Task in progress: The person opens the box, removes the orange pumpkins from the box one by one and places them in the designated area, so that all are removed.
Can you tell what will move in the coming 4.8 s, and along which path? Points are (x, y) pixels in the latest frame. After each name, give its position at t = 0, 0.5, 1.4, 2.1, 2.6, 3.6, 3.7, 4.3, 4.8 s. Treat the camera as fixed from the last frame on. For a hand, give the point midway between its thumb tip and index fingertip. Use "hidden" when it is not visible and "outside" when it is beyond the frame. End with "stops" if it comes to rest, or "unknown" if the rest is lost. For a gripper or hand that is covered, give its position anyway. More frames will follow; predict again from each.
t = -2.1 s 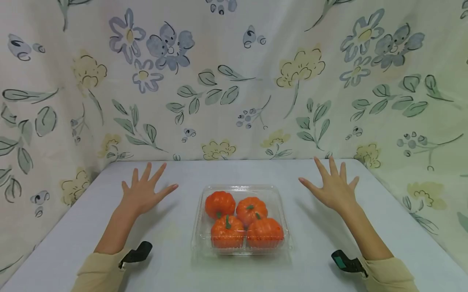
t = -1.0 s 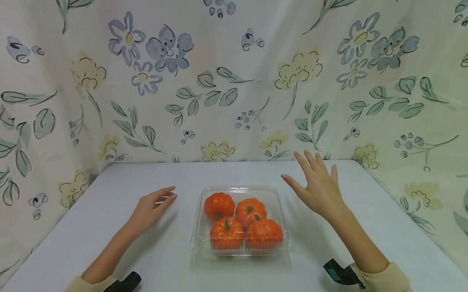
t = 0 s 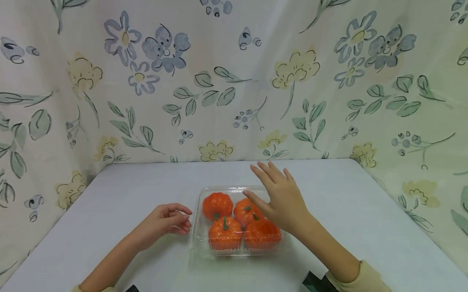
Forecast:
left hand: (188, 217) (187, 230) (188, 250) (188, 256) (189, 257) (190, 245) (189, 243) (191, 233) (195, 221)
right hand: (248, 182) (219, 204) (202, 237) (201, 237) unknown

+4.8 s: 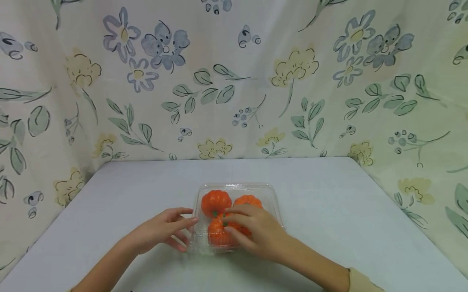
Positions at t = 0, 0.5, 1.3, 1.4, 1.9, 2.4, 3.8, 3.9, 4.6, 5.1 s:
left hand: (194, 218) (198, 215) (218, 216) (222, 219) (244, 225) (267, 234) (278, 230) stops
right hand: (224, 228) (245, 221) (271, 208) (274, 206) (281, 205) (285, 208) (282, 224) stops

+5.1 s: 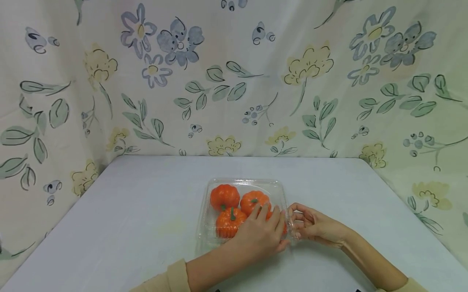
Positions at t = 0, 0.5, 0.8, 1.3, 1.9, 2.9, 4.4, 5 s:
left hand: (287, 227) (287, 228) (287, 227) (287, 227) (279, 223) (244, 212) (209, 182) (207, 177)
right hand: (293, 227) (292, 227) (292, 227) (292, 225) (291, 221) (288, 202) (287, 198) (286, 190)

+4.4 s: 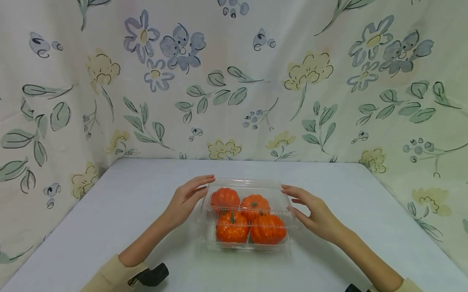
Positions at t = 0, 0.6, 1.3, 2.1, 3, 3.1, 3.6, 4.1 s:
clear plastic clamshell box: (246, 214) (246, 213) (246, 210) (246, 206) stops
left hand: (210, 185) (207, 181) (205, 171) (204, 167) (204, 170) (204, 170) (205, 174) (206, 177)
right hand: (287, 202) (286, 195) (287, 184) (283, 173) (284, 170) (284, 171) (282, 175) (281, 179)

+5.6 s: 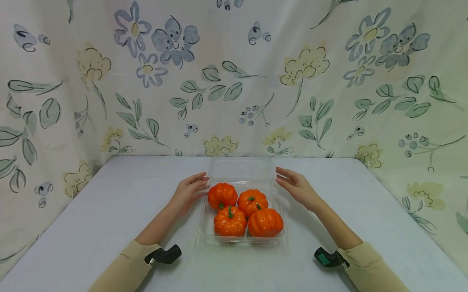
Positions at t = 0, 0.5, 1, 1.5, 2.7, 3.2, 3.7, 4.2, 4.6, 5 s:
left hand: (204, 178) (205, 178) (203, 179) (201, 184) (201, 189) stops
right hand: (277, 175) (275, 176) (269, 183) (263, 188) (255, 198) stops

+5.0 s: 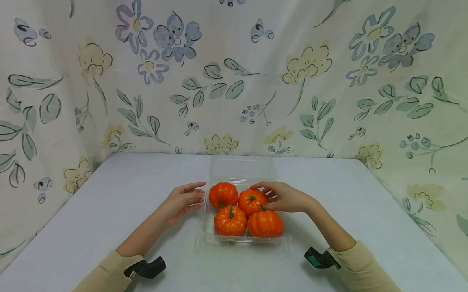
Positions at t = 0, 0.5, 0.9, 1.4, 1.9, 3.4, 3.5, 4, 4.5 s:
small orange pumpkin: (253, 201) (253, 200) (256, 199) (257, 195) (263, 189) (271, 180) (271, 180) (273, 178) (278, 173)
right hand: (257, 200) (257, 200) (259, 198) (260, 194) (267, 187) (276, 178) (276, 178) (278, 176) (282, 171)

